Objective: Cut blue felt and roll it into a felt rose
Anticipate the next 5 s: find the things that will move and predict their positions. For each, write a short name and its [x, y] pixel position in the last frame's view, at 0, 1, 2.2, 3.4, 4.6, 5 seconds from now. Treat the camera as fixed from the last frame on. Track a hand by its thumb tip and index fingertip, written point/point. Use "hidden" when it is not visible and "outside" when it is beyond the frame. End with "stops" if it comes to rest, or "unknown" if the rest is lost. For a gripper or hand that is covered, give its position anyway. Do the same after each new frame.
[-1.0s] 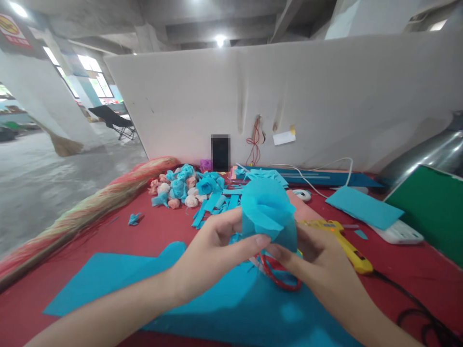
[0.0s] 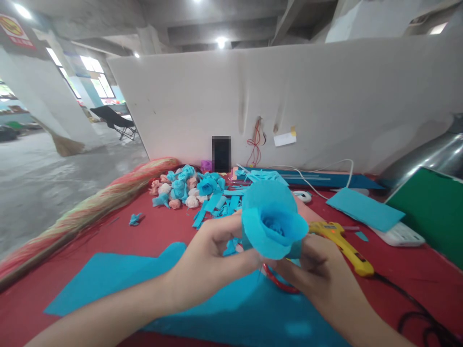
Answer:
blue felt rose: [272, 221] [265, 220] [275, 215] [268, 224] [266, 228] [262, 229]
left hand: [273, 255]/[280, 248] [271, 249]/[278, 255] [252, 230]/[270, 244] [261, 234]/[270, 240] [269, 267]/[271, 252] [269, 261]/[274, 255]
right hand: [261, 252]/[271, 276] [259, 250]/[258, 271] [270, 246]/[265, 262] [261, 255]/[262, 280] [259, 274]/[265, 295] [257, 274]/[263, 304]

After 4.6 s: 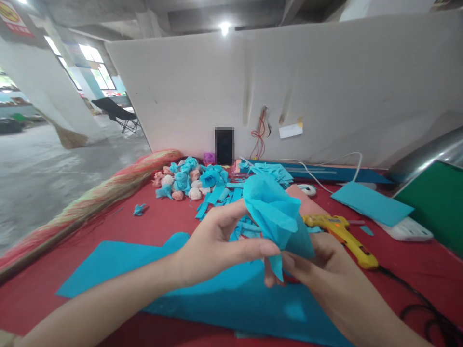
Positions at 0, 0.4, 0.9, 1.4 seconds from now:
blue felt rose: [276, 216] [272, 217] [263, 210] [258, 213]
left hand: [280, 255]/[281, 240] [280, 249]/[286, 243] [271, 227]/[270, 234] [275, 234]/[273, 234]
right hand: [269, 262]/[274, 283] [266, 262]/[273, 292] [273, 264]/[273, 273] [269, 246]/[269, 244]

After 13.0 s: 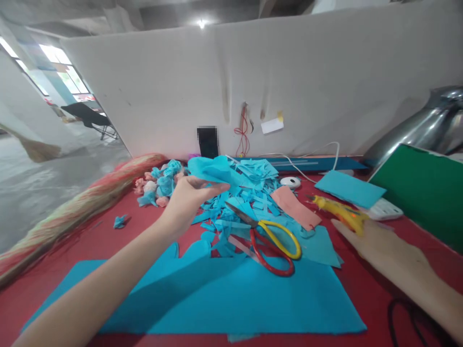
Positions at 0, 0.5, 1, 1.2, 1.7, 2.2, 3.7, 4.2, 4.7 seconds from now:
blue felt rose: [215, 173] [208, 184] [224, 212] [226, 214] [223, 223] [226, 219] [229, 213] [222, 221] [220, 213]
left hand: [230, 184]/[228, 181] [237, 196]/[241, 193] [257, 235]/[252, 228] [258, 235]/[255, 209] [254, 234]/[260, 216] [263, 239]/[266, 213] [252, 249]/[256, 250] [242, 247]/[248, 238] [243, 231]/[243, 204]

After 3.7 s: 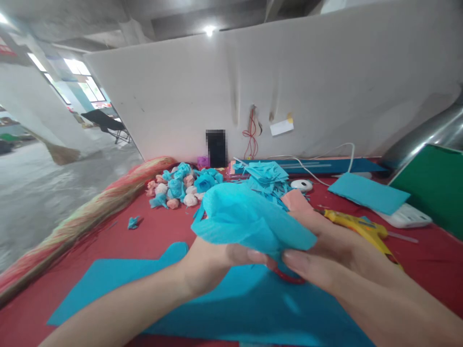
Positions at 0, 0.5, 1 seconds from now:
blue felt rose: [247, 221] [239, 228] [236, 220]
left hand: [275, 261]/[275, 259] [262, 257]/[265, 246] [262, 240]/[259, 210]

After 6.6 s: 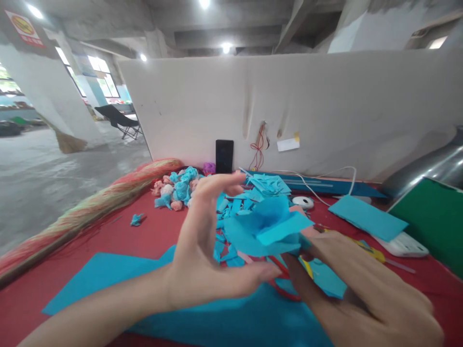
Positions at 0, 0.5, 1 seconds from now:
blue felt rose: [268, 227] [279, 250] [267, 254]
left hand: [286, 277]/[254, 186] [285, 256]/[313, 234] [276, 253]/[292, 238]
right hand: [295, 251]/[292, 250] [273, 276]/[272, 255] [281, 288]/[282, 276]

